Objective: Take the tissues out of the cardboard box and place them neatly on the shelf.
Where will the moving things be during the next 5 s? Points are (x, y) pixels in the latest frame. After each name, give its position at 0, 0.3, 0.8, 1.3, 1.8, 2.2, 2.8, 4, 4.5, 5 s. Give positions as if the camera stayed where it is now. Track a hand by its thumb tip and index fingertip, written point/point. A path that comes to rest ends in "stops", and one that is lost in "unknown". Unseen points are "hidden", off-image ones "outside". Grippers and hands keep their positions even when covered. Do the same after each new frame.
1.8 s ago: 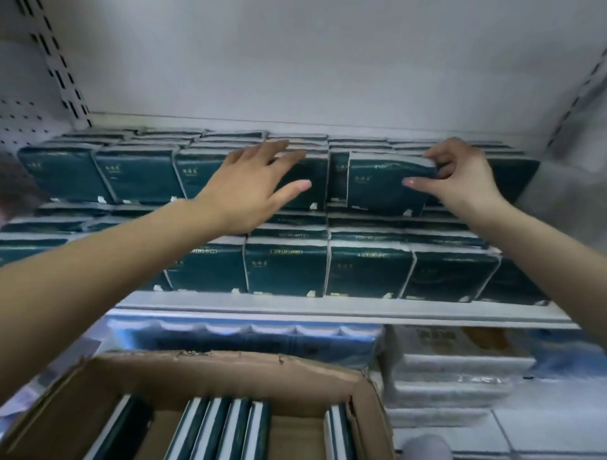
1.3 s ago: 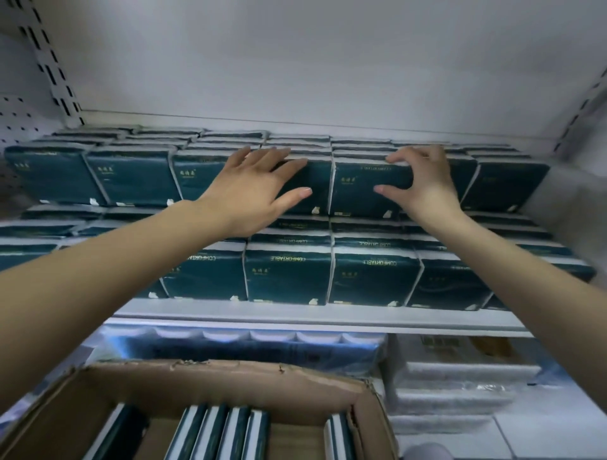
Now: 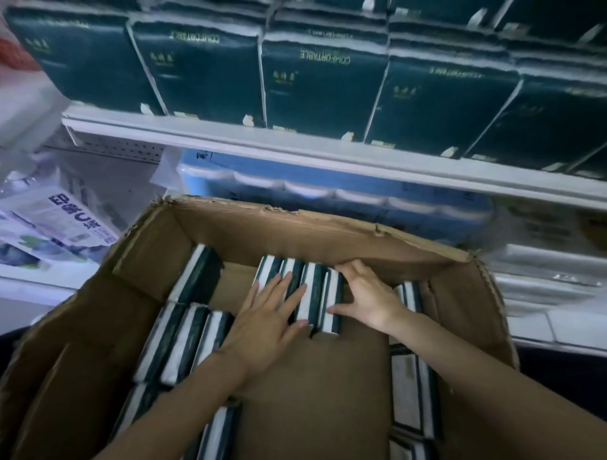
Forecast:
dark green tissue pack: (331, 301) (327, 330) (323, 328) (422, 224) outside outside outside hidden hidden hidden
dark green tissue pack: hidden hidden hidden hidden hidden hidden hidden outside outside (367, 443)
left hand: (306, 320)/(305, 278) (303, 320)/(302, 278) (291, 326)/(286, 293) (433, 298)/(388, 207) outside outside outside outside outside outside/(320, 447)
right hand: (323, 305)/(333, 259) (327, 316)/(336, 300) (345, 319)/(360, 326) (522, 209)/(512, 225) outside outside outside outside/(404, 440) outside/(403, 437) (391, 437)/(394, 428)

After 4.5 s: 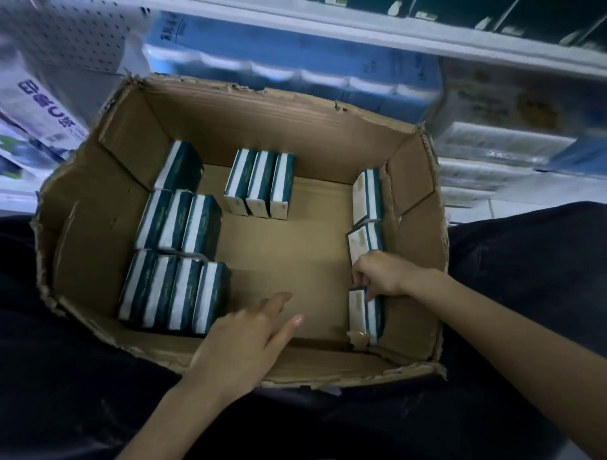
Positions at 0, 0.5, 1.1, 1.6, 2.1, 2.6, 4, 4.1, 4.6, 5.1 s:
dark green tissue pack: (365, 316) (332, 288) (477, 74) outside outside outside outside stops
dark green tissue pack: (364, 240) (364, 240) (364, 240) hidden hidden hidden (368, 251) (367, 257) (337, 315) (336, 316)
left hand: (300, 319)/(298, 286) (282, 277)/(288, 259) (507, 40)/outside outside outside outside (283, 196)/(274, 170) stops
right hand: (367, 300)/(360, 281) (346, 267)/(348, 259) (552, 46)/(557, 41) outside outside outside (384, 244)/(369, 217) (375, 255)/(368, 221) (335, 287)/(344, 282) (336, 279)/(341, 279)

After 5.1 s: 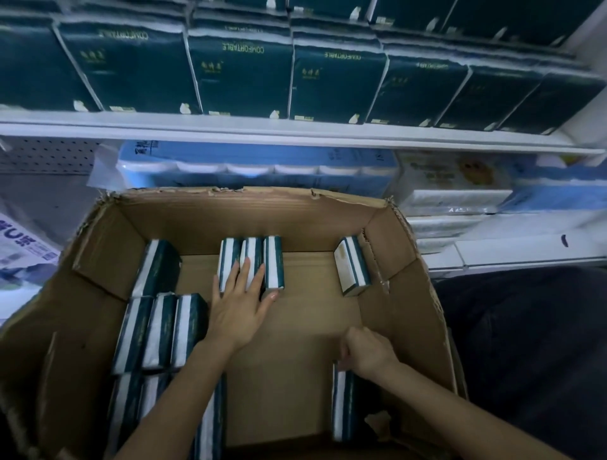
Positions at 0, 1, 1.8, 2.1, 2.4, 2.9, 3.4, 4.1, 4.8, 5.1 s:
dark green tissue pack: (349, 402) (187, 93) outside outside outside stops
dark green tissue pack: (273, 263) (273, 263) (273, 263) (273, 263) (273, 263) (273, 263) (272, 265) (276, 285) (276, 261) (261, 165)
left hand: (275, 291)/(260, 260) (102, 122)/(109, 92) outside outside outside (230, 262)/(237, 226) (245, 280)/(251, 250) (241, 274)/(254, 251) (235, 239)/(246, 238) (183, 145)/(206, 147)
right hand: (340, 359)/(345, 357) (218, 61)/(250, 30) outside outside (89, 3)/outside (262, 254)/(264, 228) (265, 271)/(269, 235) (273, 282)/(279, 255) (289, 231)/(297, 237) (305, 142)/(310, 158)

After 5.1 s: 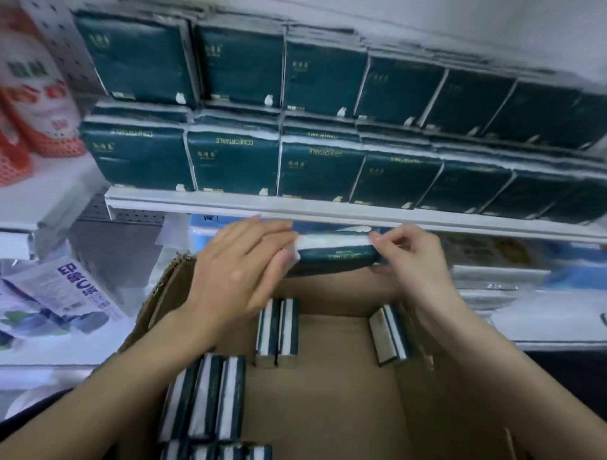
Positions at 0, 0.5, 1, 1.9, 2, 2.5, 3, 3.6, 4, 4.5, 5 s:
dark green tissue pack: (334, 250) (264, 61) (250, 73) (240, 87) stops
dark green tissue pack: (287, 331) (287, 331) (287, 331) (287, 331) (287, 331) (288, 329) (290, 369) (298, 340) (355, 178) (338, 102) (313, 104)
left hand: (283, 239)/(292, 235) (199, 68)/(213, 42) (94, 50)/(76, 55) (174, 175)/(182, 167) (226, 225)/(233, 213) (264, 386)/(268, 335) (260, 391)/(267, 343) (277, 329)/(280, 297) (336, 194)/(327, 153) (313, 38)/outside (291, 64)/(276, 14)
right hand: (371, 230)/(376, 246) (307, 19)/(329, 28) (246, 60)/(283, 41) (264, 203)/(274, 180) (269, 249)/(277, 233) (283, 332)/(287, 293) (292, 362)/(301, 340) (319, 324)/(334, 338) (411, 162)/(409, 173) (360, 82)/(385, 72) (355, 85)/(388, 58)

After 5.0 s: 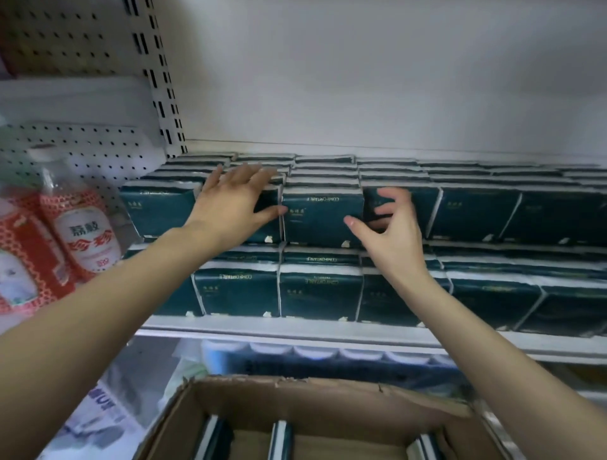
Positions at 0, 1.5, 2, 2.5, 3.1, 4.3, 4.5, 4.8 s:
dark green tissue pack: (424, 448) outside outside outside (386, 441) (395, 218) stops
dark green tissue pack: (280, 441) outside outside outside outside stops
left hand: (286, 204)/(274, 164) outside/(284, 431) outside outside outside/(343, 446) (373, 212)/(353, 187) (367, 215)/(348, 178) (266, 456)/(259, 413)
right hand: (346, 215)/(377, 189) outside outside outside (435, 431)/(438, 445) (412, 216)/(437, 191) (440, 220)/(470, 190) (355, 447)/(351, 430)

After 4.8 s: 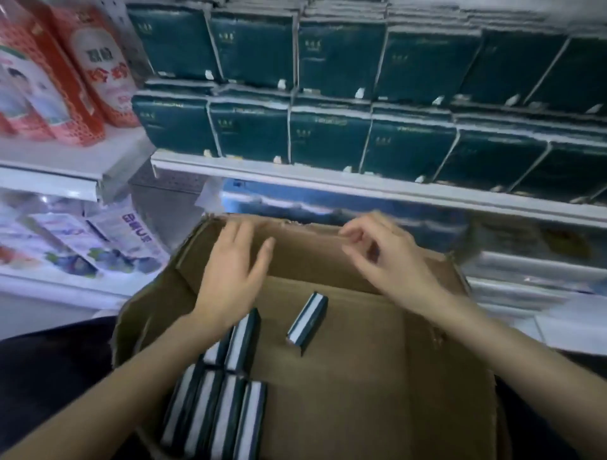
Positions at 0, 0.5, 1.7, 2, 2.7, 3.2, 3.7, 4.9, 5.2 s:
dark green tissue pack: (307, 321) (306, 322) (407, 213) (543, 121) (504, 79) (511, 75) stops
dark green tissue pack: (228, 278) (228, 278) (228, 278) (228, 278) (228, 278) (228, 278) (228, 278) (256, 256) (307, 207)
left hand: (272, 240)/(268, 223) (257, 349)/(243, 309) (383, 243)/(356, 191) (515, 115)/(482, 82) (473, 57)/(462, 26) (291, 157)/(286, 132) (205, 244)/(199, 222) (215, 234)/(209, 211) (267, 242)/(268, 208)
right hand: (343, 248)/(341, 235) (296, 329)/(318, 288) (429, 211)/(458, 201) (567, 113)/outside (534, 65)/(583, 31) (361, 171)/(371, 141) (232, 269)/(243, 251) (282, 239)/(285, 248) (352, 197)/(354, 205)

